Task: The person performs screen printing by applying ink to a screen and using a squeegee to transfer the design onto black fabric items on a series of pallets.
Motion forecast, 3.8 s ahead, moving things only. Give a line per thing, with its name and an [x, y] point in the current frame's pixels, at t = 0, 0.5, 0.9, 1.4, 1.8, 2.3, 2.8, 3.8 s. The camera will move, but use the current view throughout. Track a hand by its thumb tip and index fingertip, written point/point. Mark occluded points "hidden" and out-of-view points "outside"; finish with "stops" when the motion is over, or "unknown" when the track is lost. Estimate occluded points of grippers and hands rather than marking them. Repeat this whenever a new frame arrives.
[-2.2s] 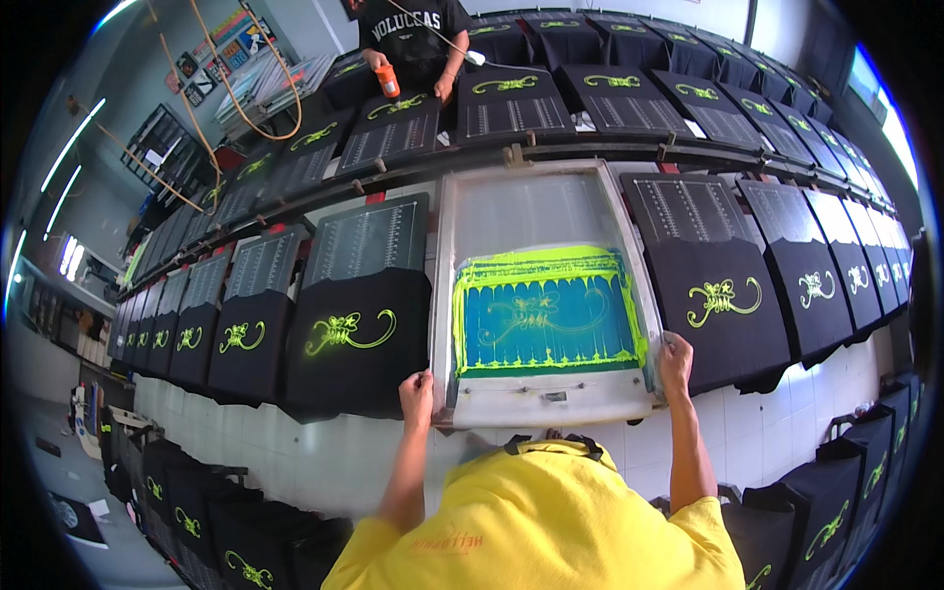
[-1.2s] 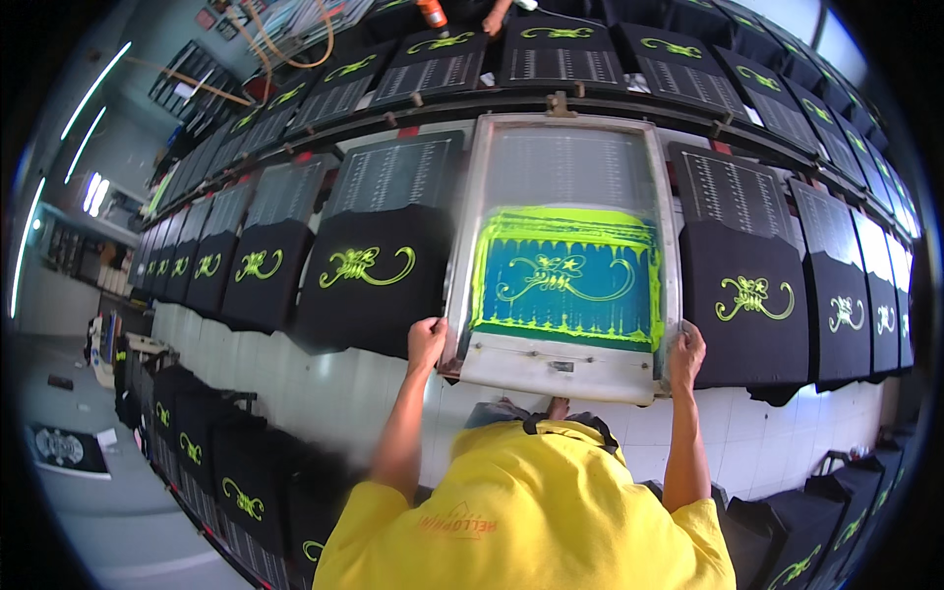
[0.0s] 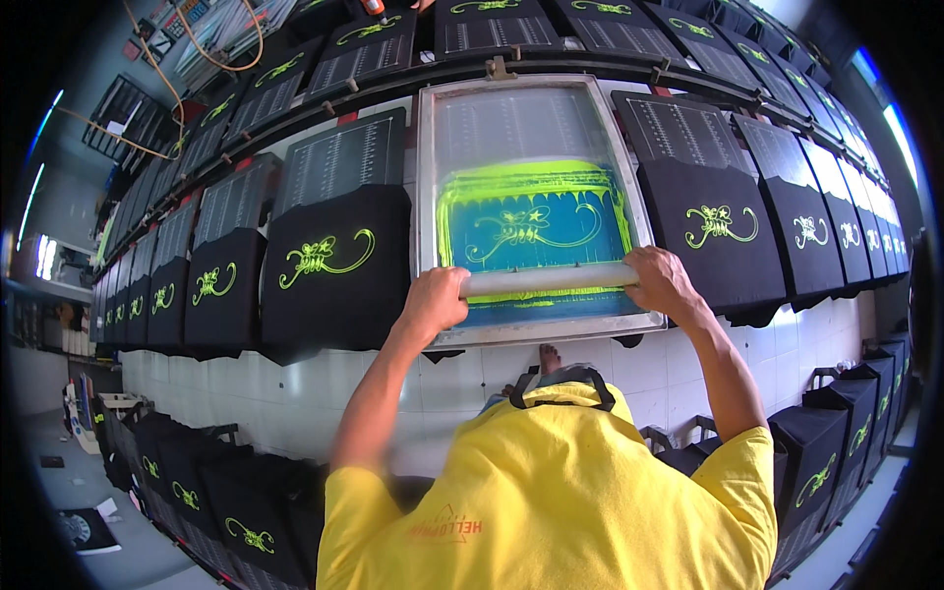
wide aluminium squeegee: [547, 279] [552, 313] [534, 218] [534, 213] [543, 314] [543, 323] [547, 323] [535, 332]
left hand: [454, 299]/[463, 282] [466, 322]/[471, 308] [454, 231]/[461, 222] [445, 233]/[452, 222] [459, 333]/[468, 309] [465, 348]/[471, 316] [452, 328]/[438, 301] [408, 300]/[405, 317]
right hand: [633, 286]/[631, 268] [635, 310]/[629, 293] [613, 220]/[607, 206] [623, 216]/[618, 204] [621, 321]/[618, 295] [607, 345]/[615, 303] [649, 287]/[653, 267] [651, 284]/[649, 266]

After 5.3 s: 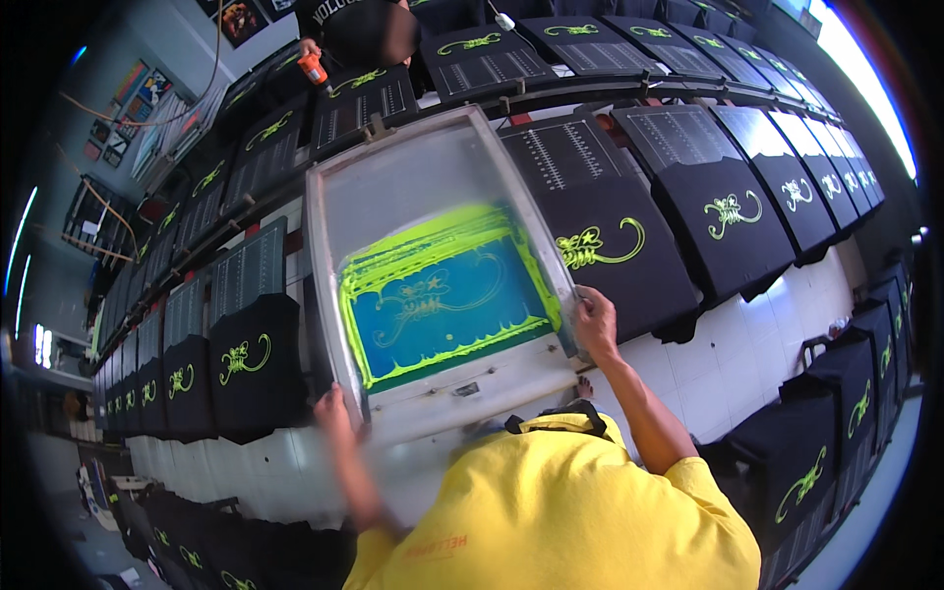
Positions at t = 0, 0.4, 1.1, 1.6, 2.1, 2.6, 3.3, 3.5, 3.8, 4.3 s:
metal screen printing frame: [431, 265] [547, 238] [563, 224] [563, 225] [562, 223] [560, 228] [568, 226] stops
wide aluminium squeegee: [469, 394] [597, 364] [611, 343] [607, 341] [608, 339] [606, 344] [616, 336] [612, 321] [615, 311] [575, 227]
left hand: [334, 384]/[342, 394] [455, 359]/[458, 377] [481, 337]/[481, 355] [478, 333]/[476, 352] [476, 334]/[477, 354] [481, 335]/[475, 352] [603, 378]/[609, 379] [617, 367]/[622, 369] [613, 355]/[623, 360] [607, 359]/[618, 371]
right hand: [580, 302]/[576, 289] [685, 281]/[680, 269] [692, 266]/[686, 257] [690, 266]/[684, 257] [690, 267]/[683, 256] [686, 270]/[681, 260] [661, 345]/[638, 325] [653, 326]/[635, 304] [642, 315]/[637, 296] [599, 232]/[592, 216]

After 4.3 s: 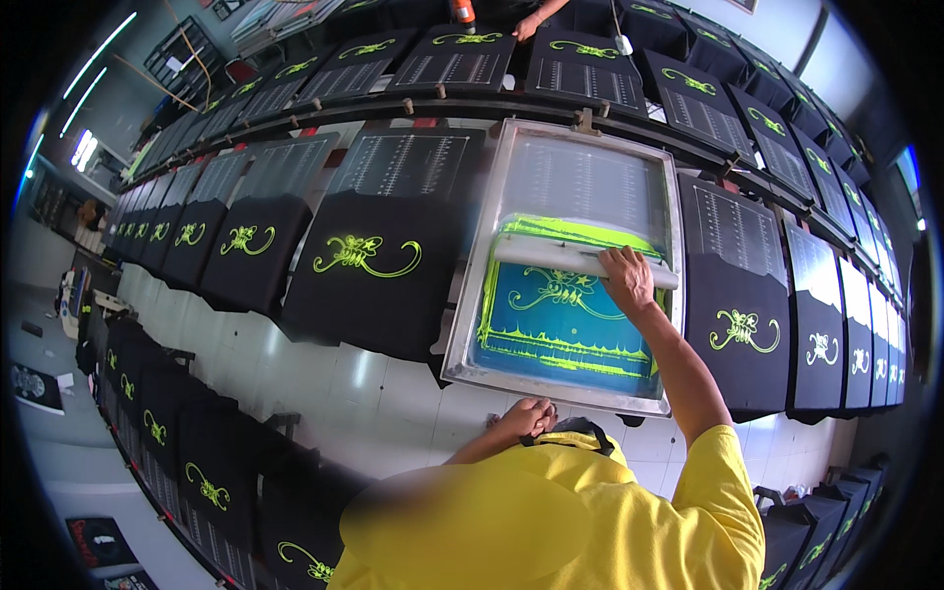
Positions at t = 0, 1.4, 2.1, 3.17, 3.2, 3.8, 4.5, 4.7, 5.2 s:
wide aluminium squeegee: [583, 261] [578, 365] [575, 367] [575, 364] [574, 366] [582, 276] [566, 366] [562, 379] [559, 388]
left hand: [548, 398]/[551, 415] [547, 399]/[548, 415] [547, 403]/[546, 416] [490, 358]/[500, 343] [490, 360]/[500, 345] [506, 264]/[513, 259] [484, 352]/[495, 339] [478, 374]/[491, 355] [484, 387]/[484, 346]
right hand: [604, 278]/[604, 259] [602, 384]/[605, 365] [599, 385]/[599, 369] [642, 391]/[645, 369] [642, 393]/[645, 371] [647, 300]/[649, 284] [635, 386]/[639, 369] [620, 409]/[632, 383] [637, 402]/[650, 378]

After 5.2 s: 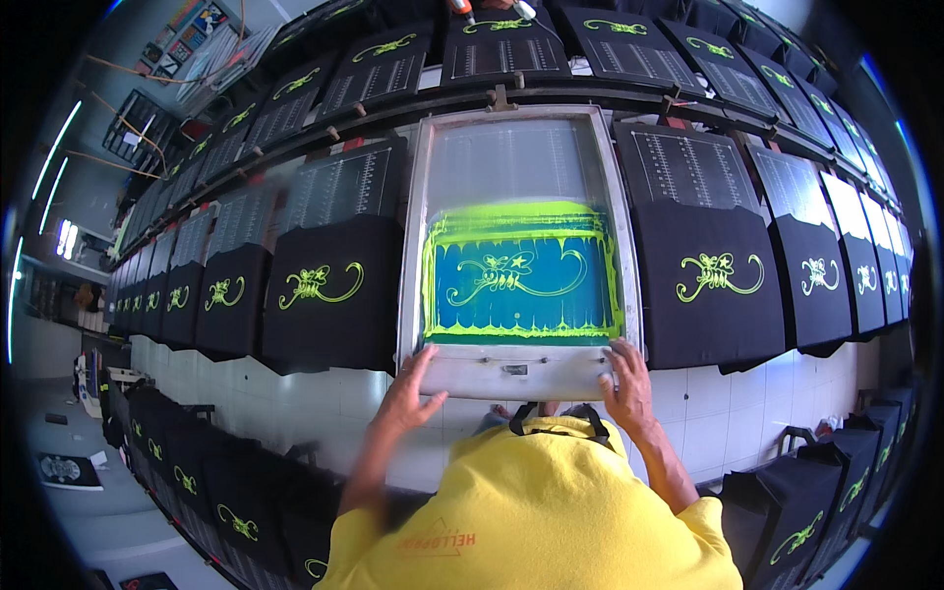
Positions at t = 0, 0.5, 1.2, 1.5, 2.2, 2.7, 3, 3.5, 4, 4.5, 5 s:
metal screen printing frame: [518, 240] [518, 239] [513, 242] [523, 238] [686, 247] [694, 239] [691, 236] [690, 236] [686, 239] [699, 238] [700, 238]
wide aluminium squeegee: [515, 375] [512, 374] [513, 375] [519, 376] [694, 378] [701, 362] [702, 358] [701, 360] [698, 363] [717, 357] [719, 345]
left hand: [438, 387]/[429, 348] [396, 330]/[397, 336] [393, 328]/[402, 322] [392, 328]/[401, 328] [584, 336]/[584, 335] [604, 319]/[603, 323] [604, 315]/[604, 321] [609, 319]/[608, 330] [606, 317]/[598, 329] [647, 339]/[634, 326] [662, 368]/[672, 341]
right hand: [602, 376]/[611, 347] [636, 331]/[638, 323] [639, 324]/[638, 317] [650, 328]/[649, 316] [781, 332]/[776, 322] [783, 323]/[778, 313] [783, 319]/[778, 308] [778, 319]/[775, 308] [776, 319]/[773, 309] [784, 328]/[787, 312] [769, 359]/[767, 330]

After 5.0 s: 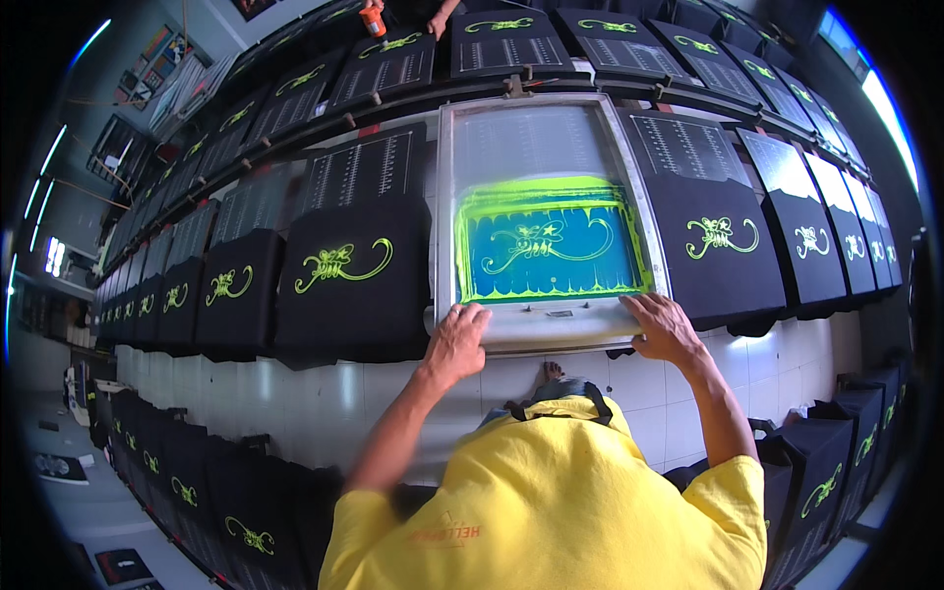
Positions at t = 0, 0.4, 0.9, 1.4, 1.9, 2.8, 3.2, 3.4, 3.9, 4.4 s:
wide aluminium squeegee: [556, 320] [556, 298] [557, 314] [544, 212] [555, 284] [557, 334] [551, 341] [547, 344] [548, 347] [543, 340]
left hand: [474, 343]/[485, 315] [469, 309]/[478, 296] [472, 320]/[481, 304] [465, 218]/[469, 215] [464, 293]/[474, 276] [474, 338]/[455, 307] [434, 312]/[434, 320] [433, 314]/[429, 328] [430, 306]/[425, 322] [419, 304]/[423, 315]
right hand: [639, 336]/[627, 301] [640, 309]/[641, 295] [637, 324]/[634, 300] [620, 212]/[617, 203] [638, 286]/[636, 271] [651, 320]/[656, 294] [665, 303]/[662, 288] [660, 300]/[658, 288] [658, 294]/[657, 288] [657, 291]/[657, 283]

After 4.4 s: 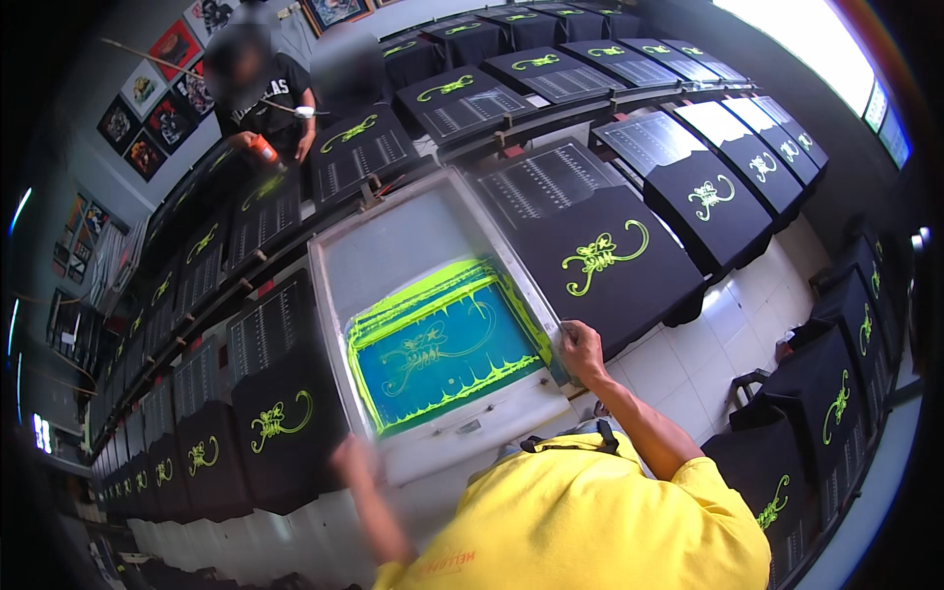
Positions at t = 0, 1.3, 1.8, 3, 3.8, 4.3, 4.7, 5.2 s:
metal screen printing frame: [425, 313] [541, 254] [541, 250] [540, 254] [537, 262] stops
wide aluminium squeegee: [470, 429] [599, 362] [599, 358] [594, 367] [597, 357] [597, 357] [594, 365] [594, 365]
left hand: [352, 435]/[360, 443] [476, 380]/[477, 395] [478, 372]/[479, 388] [478, 373]/[479, 385] [526, 414]/[532, 424] [488, 402]/[482, 401] [478, 393]/[479, 400] [479, 391]/[480, 403]
right hand: [566, 333]/[563, 325] [669, 266]/[664, 261] [669, 261]/[664, 258] [663, 271]/[658, 266] [637, 371]/[617, 341] [667, 274]/[663, 260] [662, 276]/[658, 271] [662, 276]/[657, 271]

